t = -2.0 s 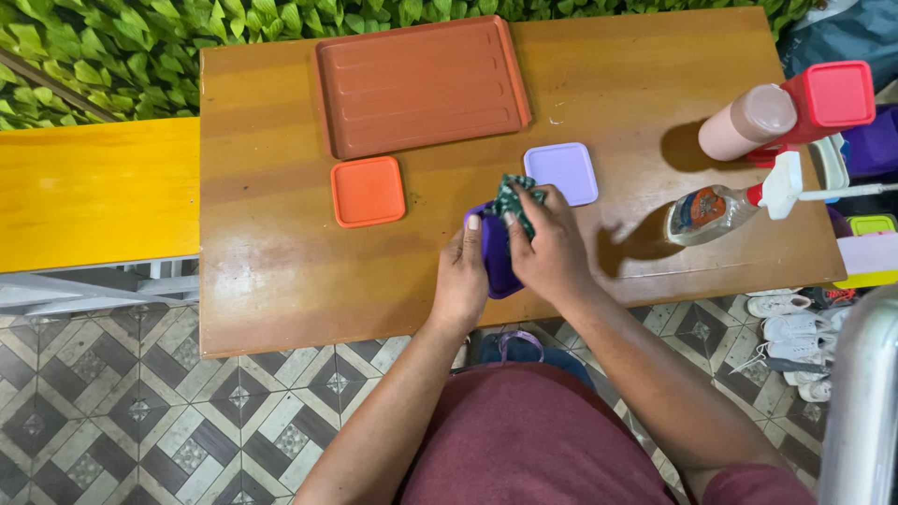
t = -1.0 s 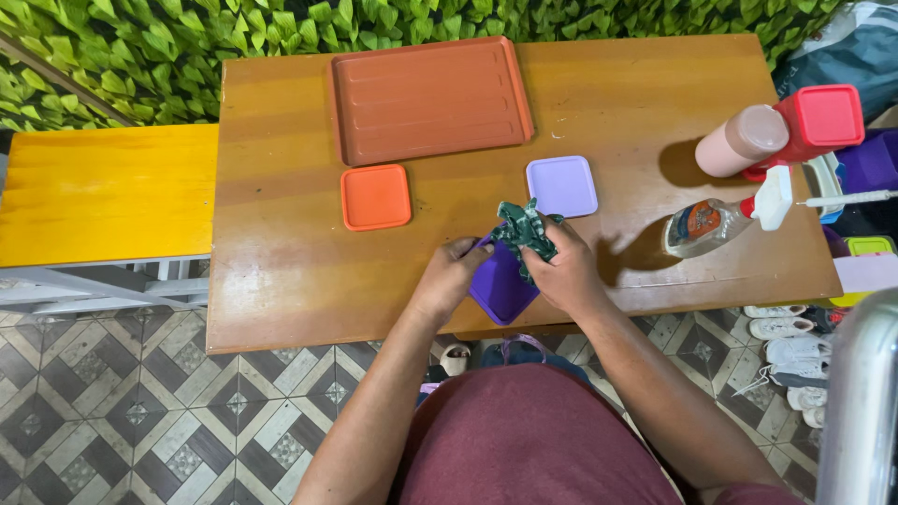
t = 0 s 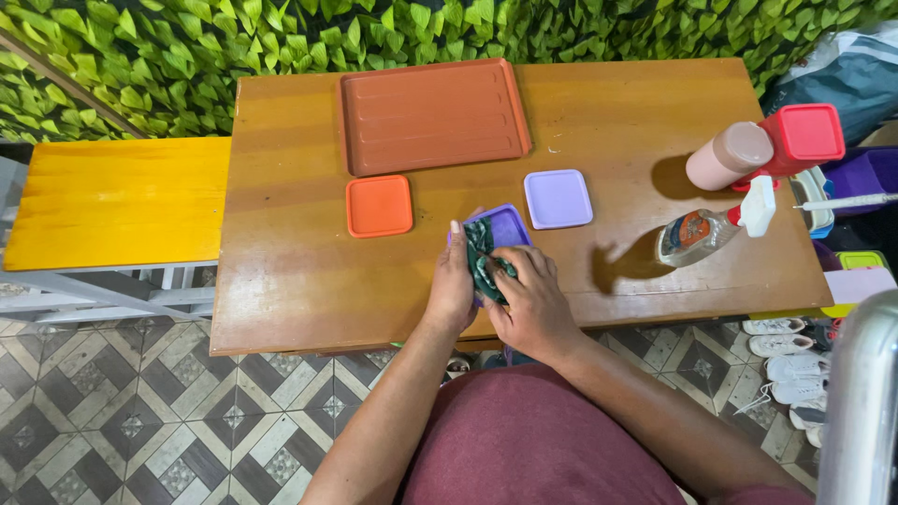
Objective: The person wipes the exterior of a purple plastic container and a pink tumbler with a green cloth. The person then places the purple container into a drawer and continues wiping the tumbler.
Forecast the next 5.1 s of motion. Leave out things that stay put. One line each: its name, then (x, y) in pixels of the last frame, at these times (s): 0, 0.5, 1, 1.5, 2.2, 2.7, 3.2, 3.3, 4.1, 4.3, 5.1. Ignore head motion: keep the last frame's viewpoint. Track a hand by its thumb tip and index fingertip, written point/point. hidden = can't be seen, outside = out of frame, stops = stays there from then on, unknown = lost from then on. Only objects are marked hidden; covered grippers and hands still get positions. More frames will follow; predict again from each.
dark purple square lid: (500, 241) (503, 253) (508, 235) (536, 198) (552, 209) (546, 227) (530, 202) (537, 211) (539, 194) (554, 199) (561, 183)
green checked cloth: (484, 261) (521, 214) (526, 195) (519, 189) (516, 160) (507, 183) (545, 252) (501, 165) (530, 260) (567, 129) (525, 129)
left hand: (452, 228)/(485, 217) (462, 216)/(503, 227) (476, 188)/(517, 213) (482, 165)/(521, 185) (508, 175)/(499, 165) (504, 197)/(495, 189) (486, 175)/(499, 163) (491, 181)/(502, 170) (490, 175)/(510, 177) (505, 176)/(511, 171) (513, 165)/(534, 171)
right hand: (493, 291)/(492, 260) (521, 243)/(517, 204) (522, 221)/(524, 189) (516, 217)/(510, 192) (603, 181)/(561, 170) (584, 195)/(541, 188) (565, 202)/(532, 186) (549, 201)/(523, 189) (569, 188)/(543, 176) (601, 164)/(569, 151) (589, 157)/(558, 144)

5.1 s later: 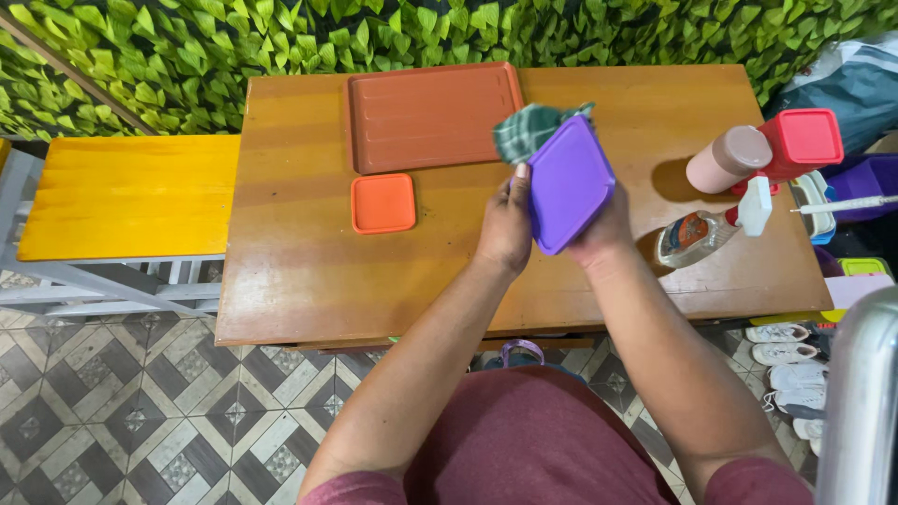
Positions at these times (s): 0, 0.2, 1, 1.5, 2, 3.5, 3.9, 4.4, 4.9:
dark purple square lid: (568, 185) (548, 169) (585, 190) (561, 182) (534, 218) (507, 221) (505, 200) (539, 217) (525, 227)
green checked cloth: (533, 130) (551, 236) (583, 103) (564, 241) (589, 194) (533, 170) (506, 229) (546, 274) (574, 222)
left hand: (521, 167)/(542, 174) (493, 155)/(507, 153) (529, 173)/(559, 178) (511, 162)/(524, 169) (504, 177)/(504, 193) (515, 187)/(530, 224) (447, 173)/(491, 189) (487, 184)/(500, 182) (495, 199)/(494, 203)
right hand: (596, 158)/(566, 146) (575, 179)/(549, 169) (610, 143)/(577, 139) (606, 154)/(572, 141) (567, 194)/(562, 190) (526, 199)/(528, 169) (520, 258)/(514, 229) (584, 193)/(548, 185) (547, 213)/(544, 215)

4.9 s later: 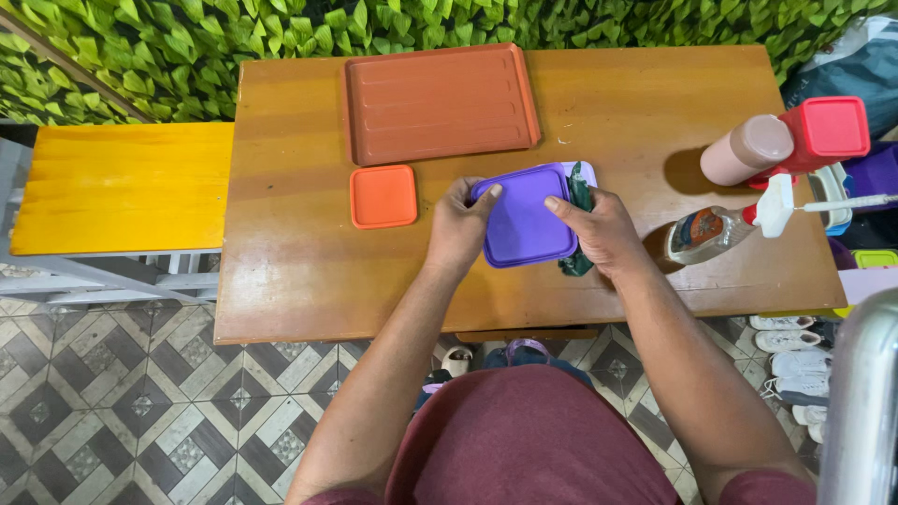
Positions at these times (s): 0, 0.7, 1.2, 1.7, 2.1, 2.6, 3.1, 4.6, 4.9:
dark purple square lid: (528, 216) (519, 192) (473, 189) (383, 194) stops
lavender square lid: (579, 175) (579, 175) (579, 175) (579, 175) (579, 175) (561, 177) (502, 206) (505, 205) (502, 186)
green checked cloth: (578, 210) (542, 256) (528, 254) (527, 269) (582, 223) (590, 206) (531, 224) (508, 189) (480, 217)
left hand: (496, 187)/(495, 192) (481, 210)/(489, 212) (447, 211)/(453, 219) (359, 214)/(351, 216) (349, 217)/(340, 221) (423, 246)/(416, 237) (484, 238)/(466, 219) (476, 204)/(495, 207) (450, 190)/(478, 196)
right hand: (550, 202)/(547, 203) (545, 209)/(533, 207) (528, 216)/(520, 226) (529, 236)/(522, 246) (579, 197)/(585, 208) (564, 215)/(595, 208) (515, 235)/(545, 224) (514, 220)/(502, 196) (499, 245)/(483, 229)

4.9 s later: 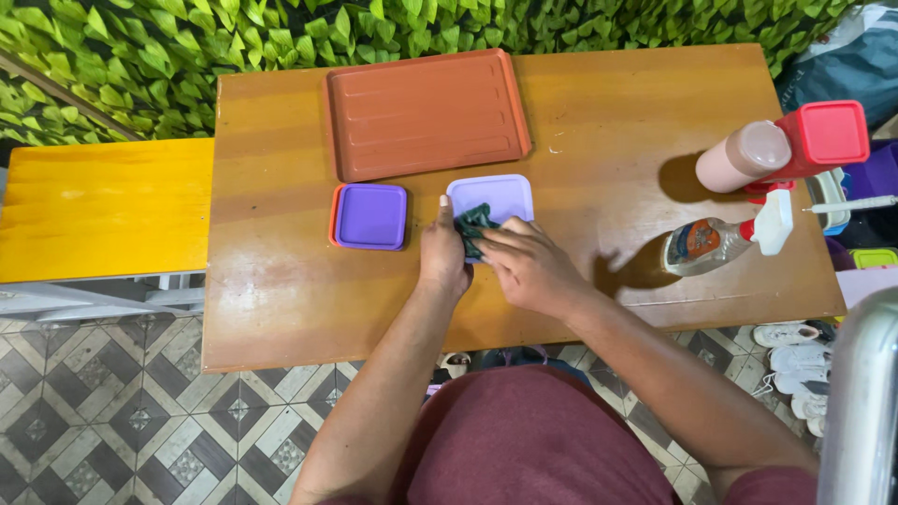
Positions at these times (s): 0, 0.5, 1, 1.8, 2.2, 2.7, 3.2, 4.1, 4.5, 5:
lavender square lid: (491, 213) (495, 210) (505, 209) (503, 213) (508, 212) (494, 218) (507, 223) (505, 250) (497, 243) (493, 241)
green checked cloth: (474, 227) (475, 221) (480, 196) (514, 223) (493, 190) (504, 233) (532, 280) (516, 208) stops
left hand: (443, 198)/(471, 204) (448, 199)/(474, 210) (453, 200)/(478, 215) (452, 188)/(474, 213) (467, 194)/(490, 223) (453, 193)/(475, 195) (476, 202)/(478, 205) (498, 217)/(525, 217) (498, 211)/(528, 207) (480, 204)/(513, 193)
right hand: (494, 255)/(477, 239) (489, 252)/(471, 229) (484, 231)/(468, 201) (525, 245)/(516, 227) (502, 210)/(492, 186) (517, 258)/(508, 245) (548, 212)/(515, 206) (519, 212)/(515, 182) stops

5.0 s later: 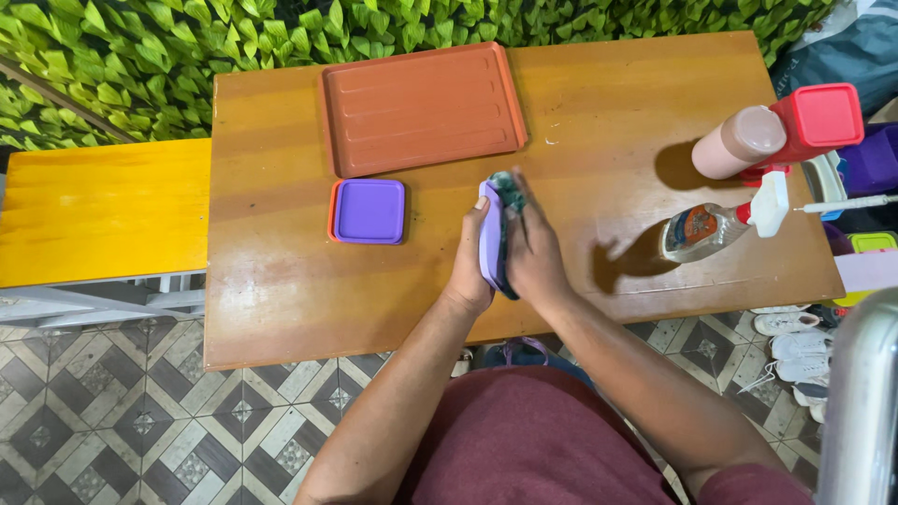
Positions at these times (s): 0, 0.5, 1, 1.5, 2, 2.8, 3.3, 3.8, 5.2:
lavender square lid: (491, 236) (497, 238) (471, 233) (475, 232) (485, 265) (484, 266) (475, 257) (523, 239) (508, 231)
green checked cloth: (508, 203) (519, 211) (501, 243) (509, 242) (488, 213) (502, 225) (523, 225) (518, 292) (487, 232)
left hand: (477, 199)/(511, 187) (473, 201)/(509, 186) (439, 194)/(492, 187) (444, 197)/(494, 185) (467, 217)/(510, 208) (462, 223)/(500, 220) (428, 224)/(469, 214) (492, 230)/(496, 226) (465, 232)/(485, 238)
right hand: (514, 211)/(513, 173) (522, 210)/(516, 177) (505, 261)/(494, 220) (514, 250)/(506, 210) (489, 234)/(491, 189) (504, 242)/(504, 201) (532, 227)/(526, 235) (564, 213)/(526, 206) (488, 257)/(485, 227)

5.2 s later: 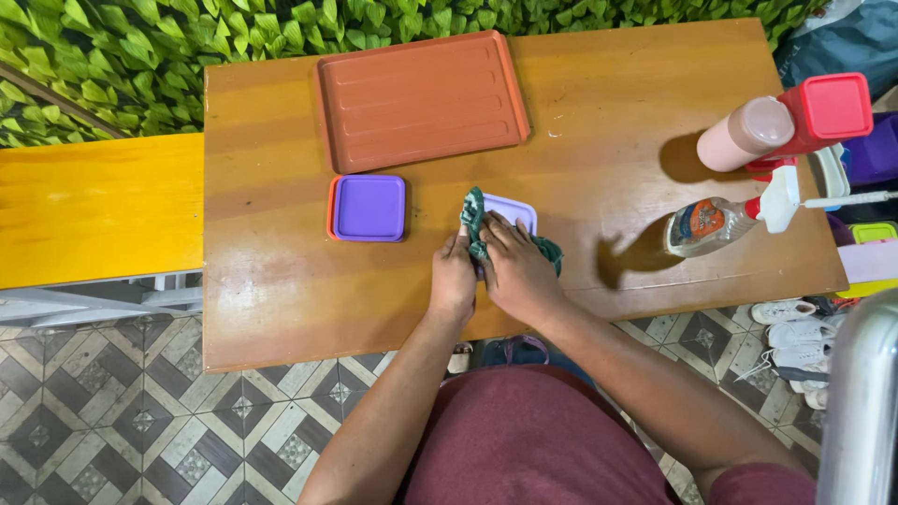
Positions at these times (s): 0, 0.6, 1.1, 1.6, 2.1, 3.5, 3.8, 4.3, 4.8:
lavender square lid: (505, 227) (476, 229) (476, 231) (460, 214) (363, 201) (469, 241) (470, 241) (467, 208) (353, 243)
green checked cloth: (484, 229) (562, 221) (568, 232) stops
left hand: (462, 229)/(482, 235) (449, 230)/(440, 226) (444, 255)/(436, 238) (438, 236)/(421, 211) (345, 219)/(323, 201) (459, 256)/(435, 237) (456, 249)/(447, 232) (449, 217)/(437, 205) (340, 260)/(326, 252)
right hand: (486, 254)/(482, 223) (535, 233)/(557, 194) (497, 259)/(515, 225) (477, 239)/(497, 209) (389, 232)/(398, 190) (498, 233)/(501, 226) (498, 236)/(504, 224) (489, 194)/(482, 185) (363, 225)/(352, 210)

